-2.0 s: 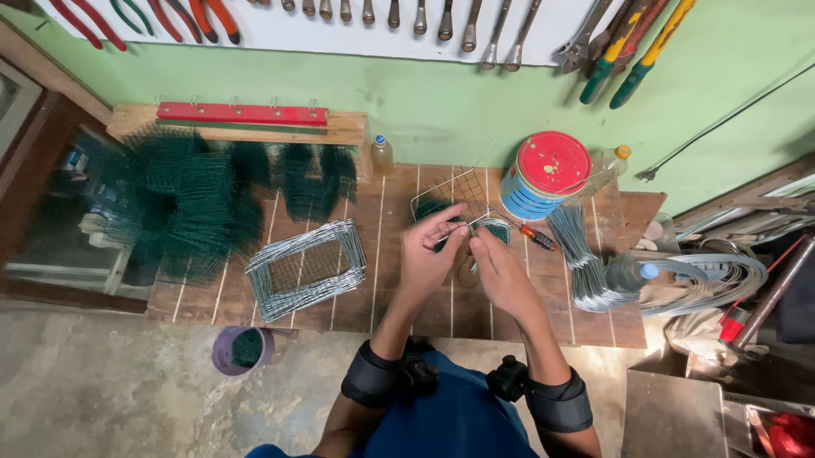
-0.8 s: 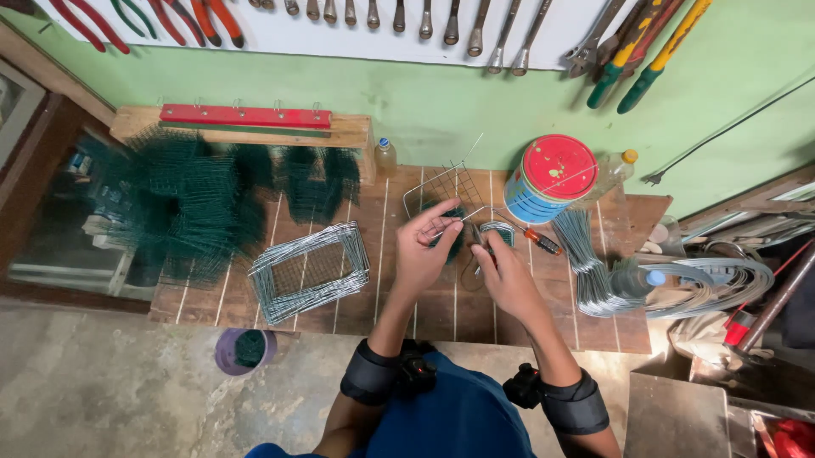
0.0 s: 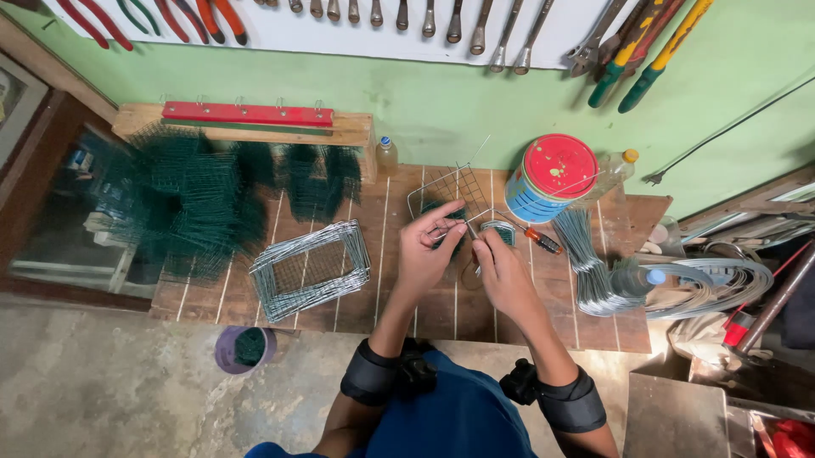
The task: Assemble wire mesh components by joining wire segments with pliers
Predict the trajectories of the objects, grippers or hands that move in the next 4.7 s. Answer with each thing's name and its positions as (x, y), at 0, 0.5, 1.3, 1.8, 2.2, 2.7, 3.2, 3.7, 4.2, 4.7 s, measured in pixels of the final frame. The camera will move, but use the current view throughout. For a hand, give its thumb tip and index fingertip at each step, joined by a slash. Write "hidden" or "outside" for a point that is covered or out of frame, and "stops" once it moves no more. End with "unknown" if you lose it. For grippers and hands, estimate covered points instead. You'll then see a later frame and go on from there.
bent wire frame with mesh panel: (450, 196) (454, 200) (461, 203) (459, 205) (462, 207) (476, 214) (469, 216) stops
red-handled pliers: (479, 239) (477, 237) (479, 242) (479, 245) (493, 232) (498, 234) (498, 231) (495, 235) (492, 244) (491, 248)
left hand: (463, 228)/(460, 201) (464, 226)/(463, 201) (464, 229)/(465, 207) (460, 234)/(464, 211) (461, 241)/(465, 208) (471, 248)/(478, 215) (470, 249)/(475, 217) (473, 253)/(480, 221) stops
right hand: (478, 243)/(479, 250) (476, 243)/(480, 250) (475, 245)/(483, 254) (479, 249)/(482, 250) (481, 250)/(486, 228) (487, 248)/(490, 230) (487, 252)/(489, 232) (488, 253)/(492, 237) (484, 252)/(486, 241) (486, 254)/(489, 244)

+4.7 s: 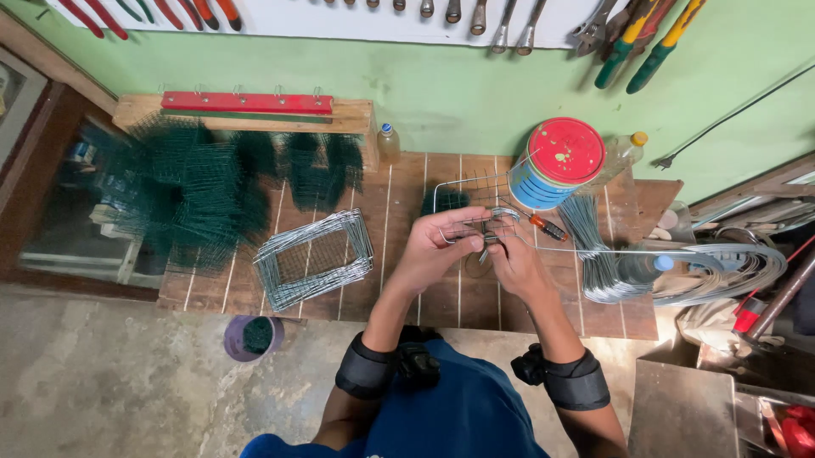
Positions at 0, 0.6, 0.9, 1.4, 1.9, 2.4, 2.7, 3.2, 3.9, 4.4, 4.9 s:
bent wire frame with mesh panel: (474, 207) (473, 209) (477, 211) (478, 211) (471, 209) (481, 232) (481, 231) (467, 222) (474, 235) (472, 234) (471, 228)
left hand: (478, 242)/(484, 210) (481, 247)/(488, 216) (483, 248)/(491, 218) (484, 239)/(489, 211) (476, 242)/(478, 207) (475, 250)/(487, 228) (474, 255)/(485, 229) (468, 251)/(477, 223) (466, 260)/(478, 233) stops
right hand: (491, 243)/(494, 233) (490, 245)/(488, 231) (493, 247)/(491, 232) (490, 246)/(482, 247) (495, 249)/(497, 240) (496, 259)/(505, 239) (491, 260)/(504, 242) (486, 259)/(493, 248) (490, 269)/(484, 243) (484, 266)/(486, 245) (484, 264)/(492, 244)

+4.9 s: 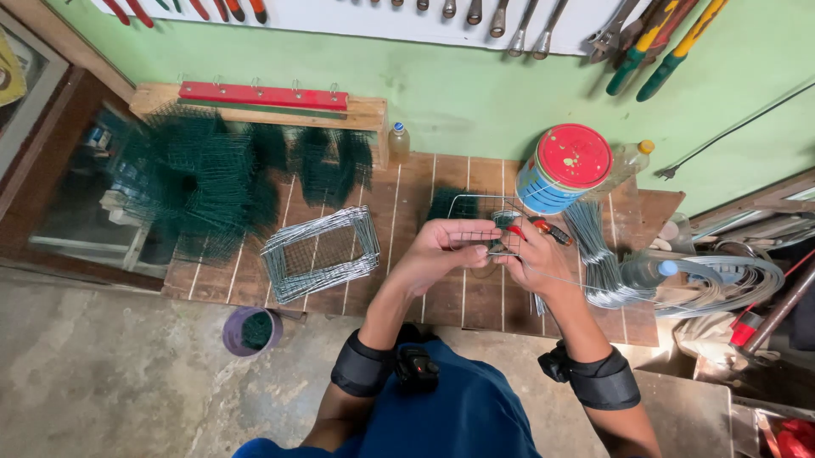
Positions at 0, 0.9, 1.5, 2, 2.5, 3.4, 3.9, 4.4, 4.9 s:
bent wire frame with mesh panel: (485, 223) (486, 206) (453, 189) (472, 197) (471, 188) (503, 176) (501, 175) (483, 178) (469, 190)
red-handled pliers: (511, 235) (510, 251) (500, 247) (524, 222) (513, 204) (537, 202) (534, 201) (529, 195) (525, 193)
left hand: (482, 250)/(494, 226) (493, 242)/(502, 212) (470, 223)/(466, 195) (455, 209)/(450, 186) (448, 200)/(435, 188) (478, 205)/(484, 177) (478, 200)/(480, 181) (466, 209)/(468, 192) (442, 217)/(442, 207)
right hand: (495, 260)/(504, 241) (498, 245)/(498, 244) (479, 242)/(487, 233) (506, 211)/(504, 219) (495, 206)/(494, 188) (512, 200)/(539, 163) (506, 199)/(537, 157) (500, 195)/(513, 159) (507, 189)/(503, 172)

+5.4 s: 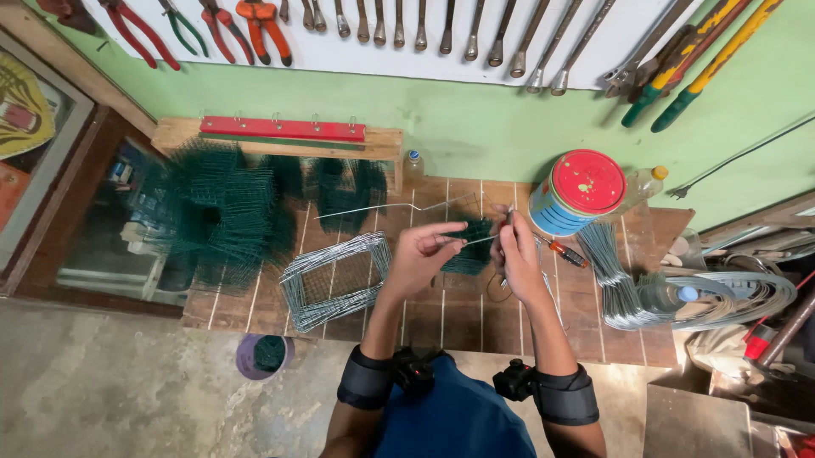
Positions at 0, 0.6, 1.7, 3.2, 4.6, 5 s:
bent wire frame with mesh panel: (463, 223) (430, 210) (430, 213) (434, 229) (444, 247) (439, 245)
red-handled pliers: (511, 229) (457, 253) (454, 253) (463, 261) (469, 257) (470, 261)
left hand: (458, 247)/(464, 225) (438, 236)/(439, 212) (439, 242)/(442, 215) (436, 261)/(446, 231) (433, 268)/(448, 247) (433, 270)/(446, 246)
right hand: (505, 225)/(496, 209) (454, 254)/(454, 253) (452, 253)/(451, 271) (449, 262)/(457, 253) (453, 279)/(461, 263) (454, 278)/(466, 266)

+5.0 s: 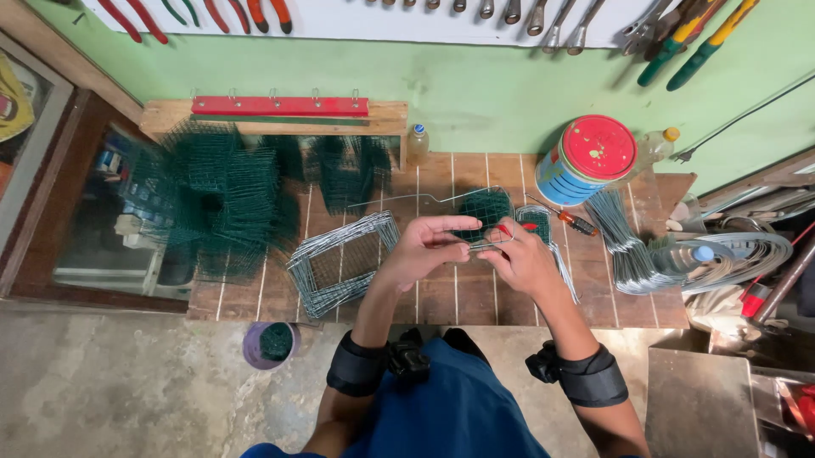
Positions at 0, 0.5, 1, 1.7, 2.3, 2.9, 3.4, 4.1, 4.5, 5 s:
bent wire frame with mesh panel: (469, 223) (464, 206) (482, 202) (522, 192) (546, 195) (552, 199) (551, 201) (541, 205) stops
red-handled pliers: (497, 238) (491, 246) (530, 234) (573, 221) (594, 231) (599, 236) (596, 237) (589, 235) stops
left hand: (465, 249)/(476, 223) (466, 239)/(465, 201) (476, 232)/(470, 204) (512, 234)/(518, 195) (532, 233)/(536, 199) (534, 227)/(537, 200) (535, 240)/(536, 201) (533, 242)/(533, 206) (530, 241)/(528, 209) (527, 233)/(521, 221)
right hand: (481, 256)/(492, 243) (475, 247)/(481, 236) (512, 220)/(509, 233) (556, 210)/(550, 224) (575, 216)/(573, 231) (581, 220)/(577, 234) (577, 221)/(570, 234) (572, 222)/(569, 240) (569, 222)/(567, 238) (565, 224)/(564, 239)

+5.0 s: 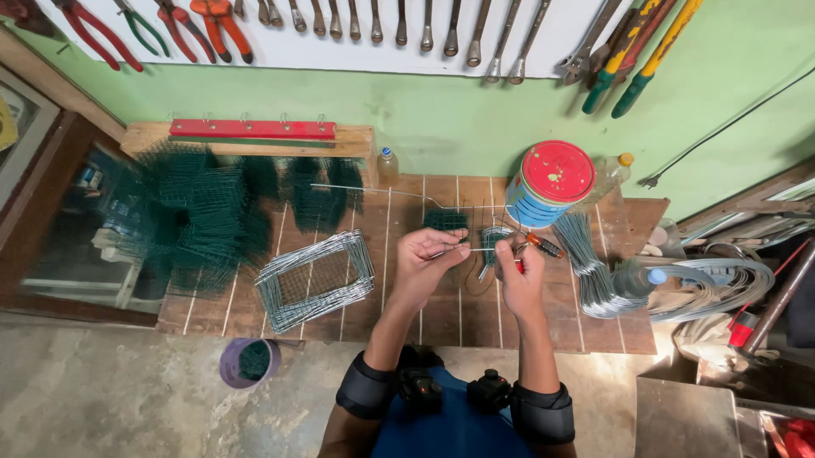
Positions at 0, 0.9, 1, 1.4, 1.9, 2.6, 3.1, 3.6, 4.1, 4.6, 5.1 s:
bent wire frame with mesh panel: (474, 228) (481, 220) (482, 220) (531, 211) (488, 208) (485, 200) (478, 200) (489, 209) (488, 215) (471, 221) (463, 250)
red-handled pliers: (520, 256) (523, 253) (524, 253) (552, 251) (526, 243) (515, 246) (513, 251) (520, 254) (523, 259) (533, 250) (524, 246)
left hand: (462, 252)/(457, 241) (458, 246)/(463, 221) (461, 245)/(464, 218) (478, 268)/(468, 205) (480, 244)/(484, 214) (476, 228)/(474, 207) (475, 229)/(472, 203) (484, 238)/(484, 215) (490, 249)/(493, 227) (464, 247)/(462, 218) (437, 253)/(462, 236)
right hand: (501, 245)/(502, 259) (504, 242)/(505, 256) (505, 241)/(506, 256) (547, 235)/(532, 248) (511, 235)/(500, 247) (498, 234)/(494, 247) (489, 243)/(488, 240) (493, 246)/(499, 243) (502, 247)/(505, 256) (523, 243)/(506, 245) (511, 237)/(496, 230)

